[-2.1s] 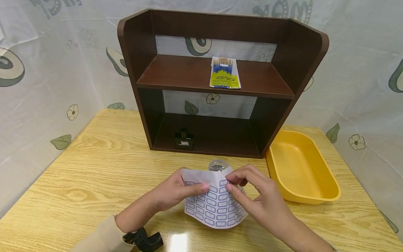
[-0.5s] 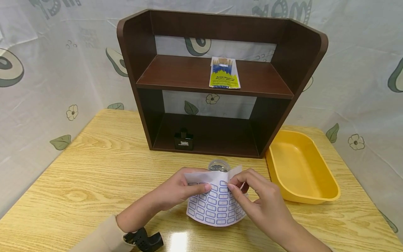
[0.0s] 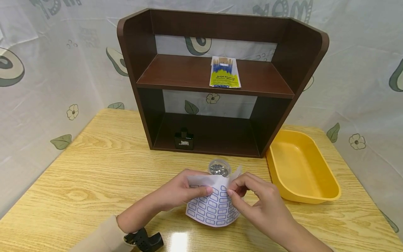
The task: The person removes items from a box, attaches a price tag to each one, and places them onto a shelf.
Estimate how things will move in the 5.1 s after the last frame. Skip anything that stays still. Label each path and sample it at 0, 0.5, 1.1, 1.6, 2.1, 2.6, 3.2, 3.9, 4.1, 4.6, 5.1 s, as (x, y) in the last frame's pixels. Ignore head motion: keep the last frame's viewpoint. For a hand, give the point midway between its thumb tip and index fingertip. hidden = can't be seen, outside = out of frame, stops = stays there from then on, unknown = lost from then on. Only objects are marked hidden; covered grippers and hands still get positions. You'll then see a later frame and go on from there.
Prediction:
sheet of blue-bordered labels: (214, 201) (215, 202) (223, 218) (219, 225) (216, 224) stops
small price tag sticker: (225, 188) (225, 191) (229, 183) (230, 180) (230, 182) (228, 185) (224, 186) (221, 184) stops
left hand: (220, 187) (221, 188) (220, 198) (205, 199) (198, 200) (212, 175) (221, 168) (221, 169) stops
right hand: (232, 194) (233, 195) (238, 186) (238, 184) (237, 185) (235, 186) (231, 188) (228, 186) stops

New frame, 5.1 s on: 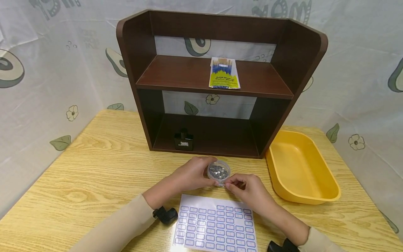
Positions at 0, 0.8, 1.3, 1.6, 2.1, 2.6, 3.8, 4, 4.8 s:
round clear container of metal pins: (219, 172) (219, 172) (219, 173) (218, 173) (218, 173) (218, 174) (219, 174) (220, 174) (235, 144)
left hand: (222, 172) (221, 172) (221, 172) (221, 172) (221, 172) (214, 160) (148, 104) stops
right hand: (229, 186) (226, 174) (225, 173) (225, 172) (225, 172) (224, 173) (224, 173) (225, 173) (240, 145)

